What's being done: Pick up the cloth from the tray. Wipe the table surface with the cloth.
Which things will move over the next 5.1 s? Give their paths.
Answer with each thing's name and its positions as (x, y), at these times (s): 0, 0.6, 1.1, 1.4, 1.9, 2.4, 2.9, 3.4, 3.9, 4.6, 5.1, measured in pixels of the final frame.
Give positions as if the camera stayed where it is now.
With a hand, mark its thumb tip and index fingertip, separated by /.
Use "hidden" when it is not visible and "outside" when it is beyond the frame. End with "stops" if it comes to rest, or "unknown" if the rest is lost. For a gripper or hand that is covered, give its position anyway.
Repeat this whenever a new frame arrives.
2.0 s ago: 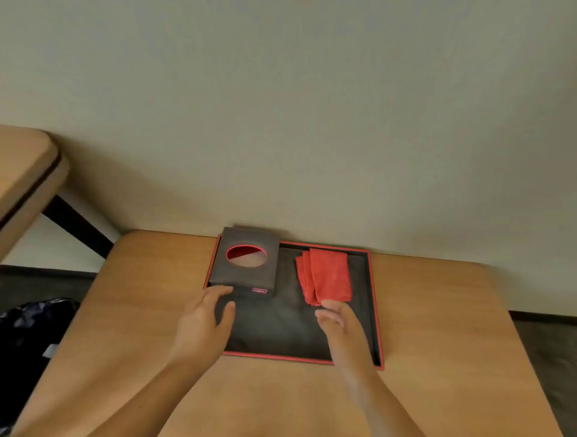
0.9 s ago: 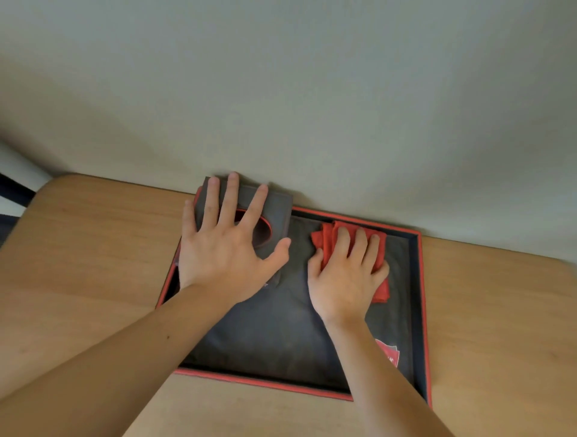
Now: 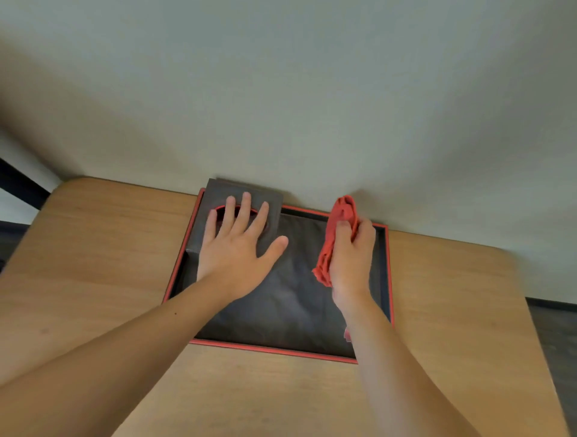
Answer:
red folded cloth: (337, 236) (350, 168) hidden hidden hidden hidden hidden hidden hidden hidden hidden
left hand: (283, 235)/(265, 200) (289, 106)/(294, 123) unknown
right hand: (345, 220)/(339, 218) (498, 13)/(358, 44) unknown

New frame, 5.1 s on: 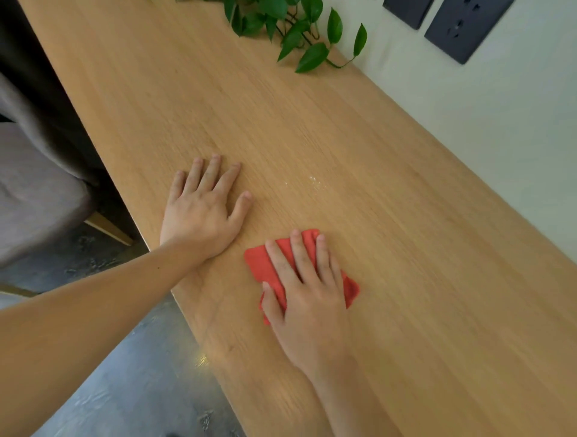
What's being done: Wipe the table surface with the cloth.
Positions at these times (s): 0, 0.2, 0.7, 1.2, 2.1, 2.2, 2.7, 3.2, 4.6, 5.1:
red folded cloth: (296, 273) (241, 330) (340, 257) (386, 169) (255, 283) (235, 330) (316, 300) (452, 242) outside (291, 310)
left hand: (247, 191)/(233, 162) (247, 190)/(233, 161) (245, 190)/(233, 161) (246, 189)/(233, 161) (235, 180)/(236, 160) (236, 181)/(235, 160) (240, 184)/(235, 161) (243, 187)/(236, 163) (251, 198)/(244, 171) (229, 231)/(253, 212)
right hand: (266, 282)/(275, 240) (211, 359)/(206, 313) (365, 239)/(360, 224) (375, 155)/(381, 147) (211, 322)/(215, 272) (191, 356)/(187, 323) (351, 278)/(322, 287) (413, 243)/(425, 218) (197, 429)/(178, 421) (328, 293)/(303, 258)

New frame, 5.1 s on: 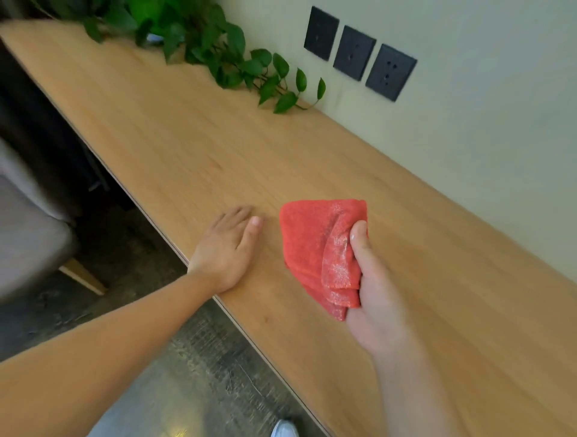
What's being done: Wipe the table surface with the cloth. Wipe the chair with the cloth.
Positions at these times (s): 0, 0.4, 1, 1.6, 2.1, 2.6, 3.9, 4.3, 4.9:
red folded cloth: (325, 252) (179, 219) hidden outside outside outside outside outside outside
left hand: (258, 216)/(264, 212) (138, 166)/(151, 179) unknown
right hand: (353, 223)/(324, 220) (195, 136)/(191, 162) unknown

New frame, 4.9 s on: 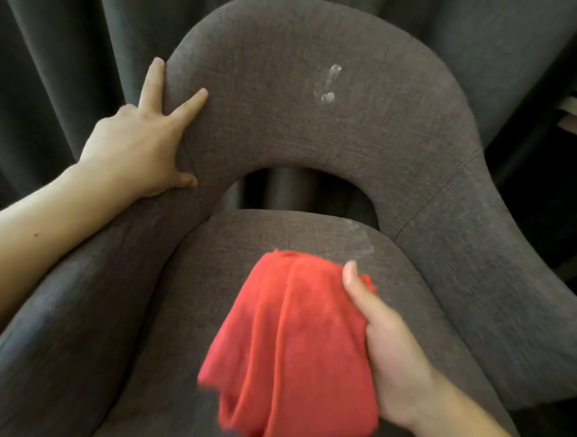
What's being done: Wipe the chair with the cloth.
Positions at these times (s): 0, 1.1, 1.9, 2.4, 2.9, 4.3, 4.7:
red folded cloth: (293, 347) (279, 268) (374, 188) (319, 223) (328, 203) (353, 59) (333, 106)
left hand: (200, 186)/(208, 85) (200, 192)/(200, 81) (210, 196)/(198, 70) (212, 194)/(187, 55) (218, 183)/(190, 57) (296, 38)/outside (294, 27)/outside
right hand: (329, 297)/(280, 328) (250, 287)/(244, 256) (409, 149)/(369, 164) (289, 221)/(292, 208) (366, 171)/(329, 178) (319, 63)/(328, 43) (306, 115)/(314, 95)

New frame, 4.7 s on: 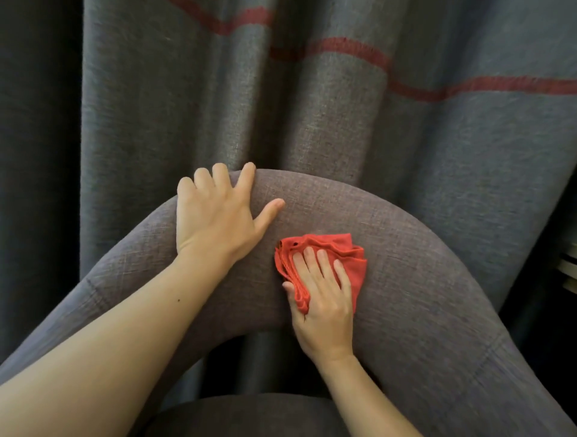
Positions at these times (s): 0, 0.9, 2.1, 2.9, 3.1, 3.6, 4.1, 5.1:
red folded cloth: (321, 268) (409, 207) (306, 307) (344, 235) (328, 259) (276, 363) (396, 334) hidden
left hand: (277, 198)/(242, 165) (276, 193)/(239, 171) (278, 196)/(242, 165) (277, 195)/(244, 164) (277, 194)/(244, 162) (274, 190)/(246, 162) (404, 186)/(406, 245) unknown
right hand: (291, 279)/(299, 254) (454, 183)/(419, 185) (278, 327)/(287, 291) (307, 233)/(321, 212) (293, 262)/(303, 236) (300, 315)/(279, 331) (417, 278)/(386, 306) unknown

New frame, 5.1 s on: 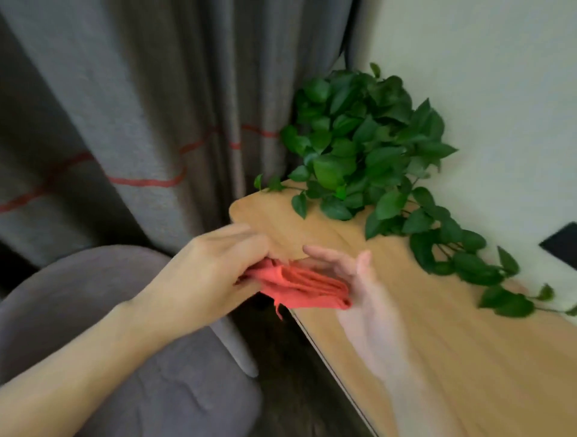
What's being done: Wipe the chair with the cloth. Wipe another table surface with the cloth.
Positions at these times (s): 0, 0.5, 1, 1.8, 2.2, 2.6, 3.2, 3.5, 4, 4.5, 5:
red folded cloth: (298, 284) (527, 406) hidden hidden hidden hidden outside outside outside hidden hidden
left hand: (279, 274)/(282, 259) (508, 396)/(563, 400) unknown
right hand: (348, 254)/(304, 254) outside/(505, 355) unknown

